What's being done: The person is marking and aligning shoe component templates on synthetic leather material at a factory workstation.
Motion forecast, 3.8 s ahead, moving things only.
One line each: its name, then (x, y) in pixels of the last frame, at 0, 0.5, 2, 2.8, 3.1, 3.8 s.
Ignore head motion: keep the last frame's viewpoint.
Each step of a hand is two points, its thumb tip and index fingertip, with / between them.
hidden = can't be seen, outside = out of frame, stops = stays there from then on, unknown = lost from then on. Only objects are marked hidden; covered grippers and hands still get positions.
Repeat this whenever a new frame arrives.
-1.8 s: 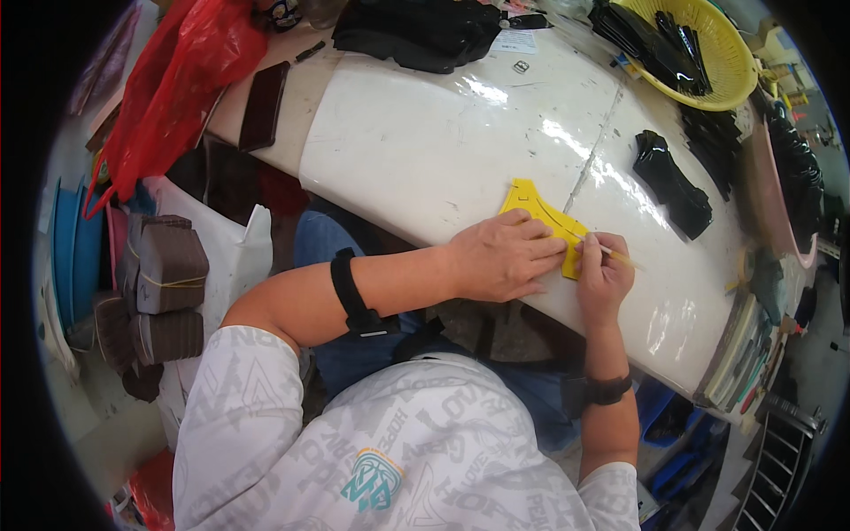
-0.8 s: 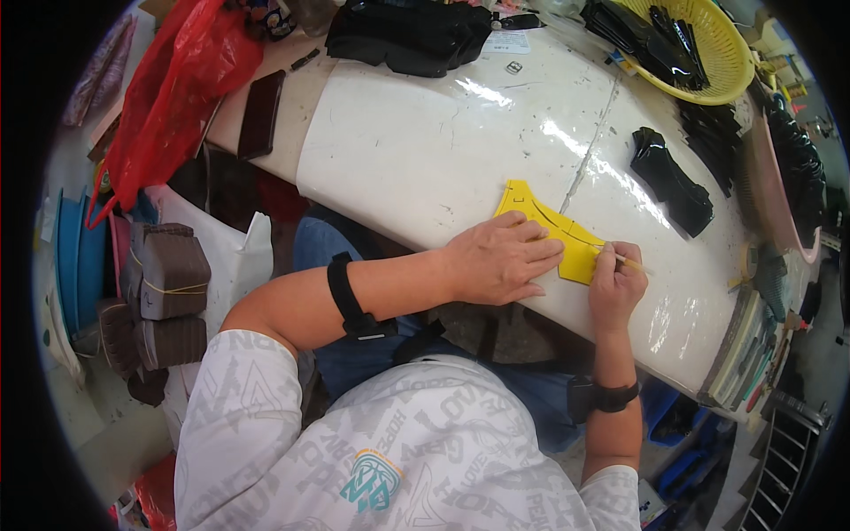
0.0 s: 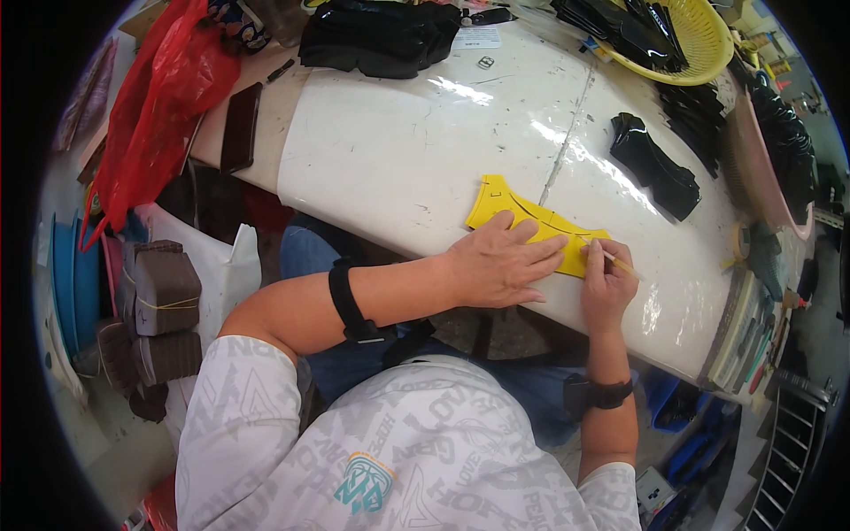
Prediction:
yellow shoe pattern template: (538, 224) (537, 225) (539, 226) (514, 259) (497, 265) (495, 264)
thin marking pen: (615, 260) (612, 259) (618, 275) (585, 313) (581, 318) (600, 274)
left hand: (537, 296)/(555, 258) (536, 296)/(556, 257) (528, 277)/(552, 243) (461, 205)/(471, 157) (447, 227)/(472, 186) (448, 229)/(478, 213)
right hand: (595, 245)/(592, 244) (591, 243)/(590, 242) (599, 250)/(610, 245) (566, 286)/(580, 286) (572, 285)/(577, 285) (587, 252)/(603, 251)

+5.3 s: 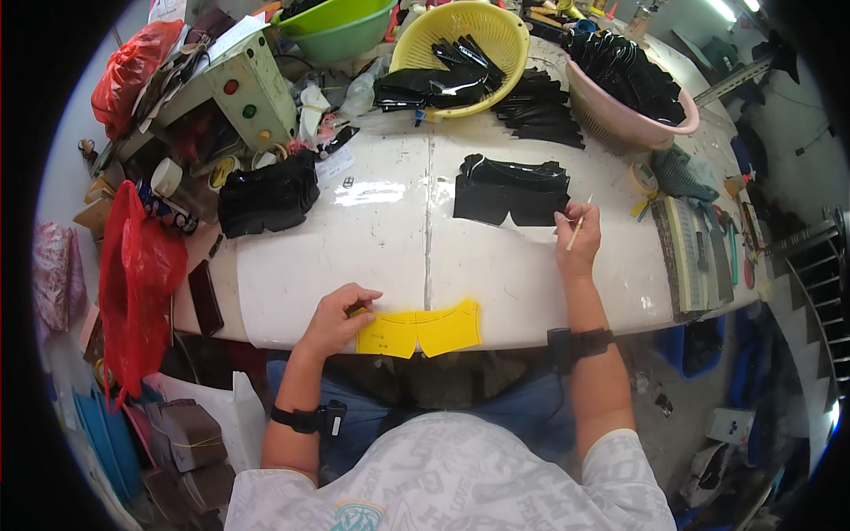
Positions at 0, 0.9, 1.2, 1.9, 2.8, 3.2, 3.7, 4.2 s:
yellow shoe pattern template: (420, 329) (434, 319) (444, 288) (483, 264) (504, 245) (525, 244) (535, 235) (473, 273)
thin marking pen: (578, 228) (542, 280) (527, 300) (564, 296) (576, 291) (569, 292) (559, 292) (548, 293)
black synthetic leather piece: (511, 202) (515, 184) stops
black synthetic leather piece: hidden hidden hidden (278, 190) (337, 239) (426, 281) (430, 290) (412, 301)
left hand: (369, 317)/(378, 299) (382, 306)/(385, 292) (373, 273)/(370, 259) (247, 217)/(227, 213) (300, 253)/(306, 247) (370, 283)/(369, 275) (376, 277)/(381, 274) (380, 279)/(379, 275)
right hand: (557, 213)/(571, 213) (498, 274)/(502, 274) (492, 287)/(488, 281) (532, 272)/(532, 269) (557, 265)/(553, 264) (576, 263)/(574, 263) (583, 263)/(580, 263) (532, 284)/(537, 281)

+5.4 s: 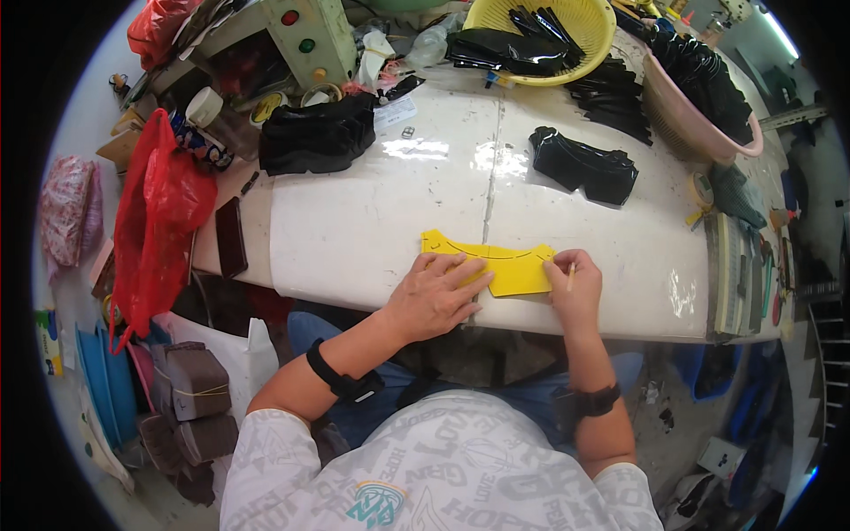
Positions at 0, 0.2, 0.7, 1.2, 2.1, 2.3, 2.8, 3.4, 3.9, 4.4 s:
yellow shoe pattern template: (489, 263) (488, 264) (486, 266) (483, 266) (484, 267) (486, 268) (487, 268) (486, 265) (463, 256) (453, 262)
thin marking pen: (571, 276) (564, 280) (559, 281) (554, 283) (556, 285) (554, 286) (555, 288) (556, 285) (503, 286) (487, 247)
left hand: (471, 307)/(487, 277) (470, 308)/(486, 278) (469, 310)/(484, 281) (467, 309)/(482, 280) (459, 288)/(470, 269) (456, 281)/(469, 263) (462, 293)/(471, 263) (466, 305)/(475, 280) (469, 318)/(477, 286) (452, 309)/(450, 282)
right hand: (546, 264)/(554, 264) (547, 265)/(553, 260) (542, 269)/(551, 261) (540, 270)/(548, 256) (543, 270)/(552, 256) (542, 271)/(551, 257) (544, 271)/(552, 257) (543, 270)/(553, 255) (467, 260)/(465, 237) (462, 248)/(463, 249)

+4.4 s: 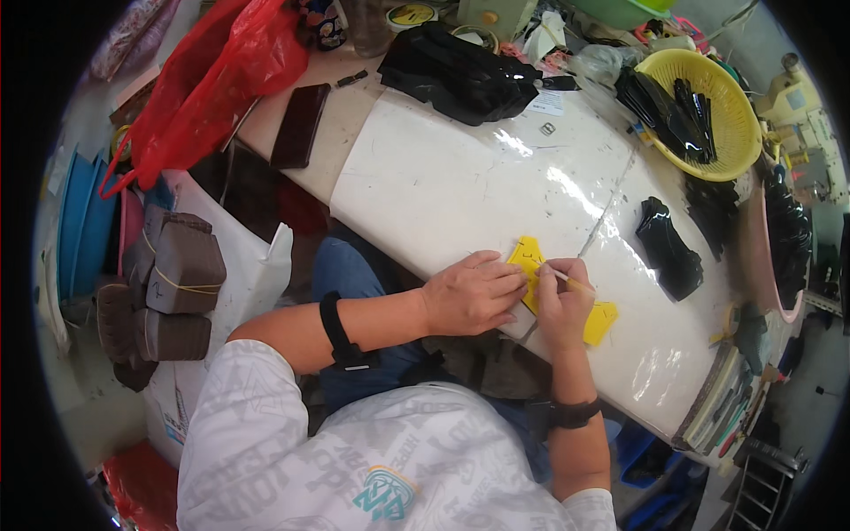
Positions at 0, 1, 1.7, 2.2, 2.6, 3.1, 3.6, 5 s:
yellow shoe pattern template: (534, 276) (529, 267) (531, 269) (530, 270) (539, 282) (540, 283) (549, 283) (560, 286)
thin marking pen: (568, 279) (563, 282) (569, 287) (568, 282) (580, 289) (580, 292) (589, 307) (593, 320)
left hand: (508, 317)/(522, 292) (510, 319)/(520, 295) (508, 319)/(522, 293) (510, 319)/(524, 291) (511, 319)/(525, 291) (511, 319)/(524, 293) (513, 318)/(524, 293) (526, 322)/(551, 308)
right hand: (545, 266)/(545, 267) (536, 265)/(539, 265) (544, 266)/(545, 268) (543, 264)/(545, 265) (554, 269)/(555, 270) (556, 271)/(557, 274) (568, 288)/(570, 292) (573, 299)/(575, 302)

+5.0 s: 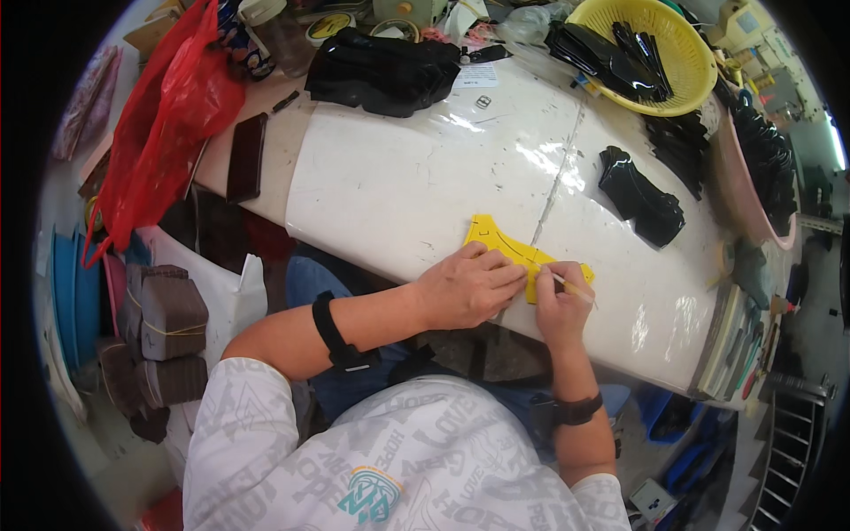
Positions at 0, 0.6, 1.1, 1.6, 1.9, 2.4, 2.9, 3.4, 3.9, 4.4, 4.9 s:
yellow shoe pattern template: (527, 258) (527, 264) (521, 262) (521, 261) (521, 261) (522, 261) (521, 260) (528, 265) (481, 288) (487, 294) (479, 293)
thin marking pen: (570, 285) (583, 295) (584, 304) (587, 301) (589, 298) (610, 319) (607, 307) (603, 315) (571, 341) (592, 294) (673, 270)
black synthetic leather piece: hidden hidden hidden hidden hidden hidden hidden hidden (523, 261) (531, 262) (642, 217)
left hand: (500, 301)/(522, 282) (502, 305)/(523, 284) (516, 317)/(537, 289) (518, 319)/(534, 289) (518, 320)/(533, 290) (517, 318)/(532, 292) (514, 314)/(530, 289) (510, 295)/(527, 277) (434, 252)/(454, 221) (449, 252)/(462, 233) (439, 255)/(438, 248)
right hand: (545, 268)/(547, 270) (563, 277)/(564, 278) (567, 285)/(569, 284) (570, 280)/(571, 281) (572, 279)/(573, 281) (597, 297)/(597, 296) (593, 286)/(594, 281) (589, 290)/(594, 290) (565, 314)/(572, 315) (574, 285)/(591, 285) (662, 247)/(675, 251)

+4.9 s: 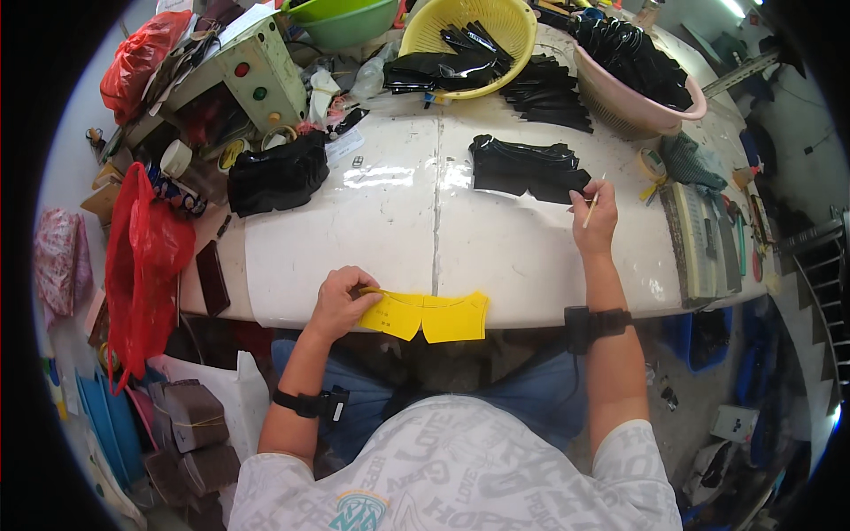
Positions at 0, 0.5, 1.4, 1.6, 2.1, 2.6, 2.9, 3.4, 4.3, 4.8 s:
yellow shoe pattern template: (424, 313) (420, 314) (401, 274) (401, 274) (401, 274) (401, 274) (401, 274) (416, 280) (321, 246) (347, 211)
thin marking pen: (592, 206) (576, 189) (578, 266) (580, 261) (576, 262) (496, 306) (542, 285) (570, 270) (570, 262) (550, 283)
black synthetic leather piece: hidden hidden (283, 172) (285, 170) (272, 194) (418, 298) (459, 265) (507, 250) (515, 251) (469, 275)
left hand: (375, 297)/(372, 291) (373, 295)/(369, 290) (277, 204)/(274, 183) (280, 207)/(279, 185) (252, 213)/(243, 205) (413, 288)/(422, 272) (382, 263)/(389, 246) (371, 279)/(351, 260) (270, 266)/(277, 257) (302, 243)/(307, 242)
right hand: (571, 192)/(585, 189) (564, 181)/(581, 177) (570, 243)/(576, 245) (570, 243)/(576, 245) (567, 242)/(573, 245) (457, 293)/(460, 288) (506, 268)/(512, 273) (552, 253)/(561, 254) (560, 251)/(567, 250) (519, 275)/(524, 276)

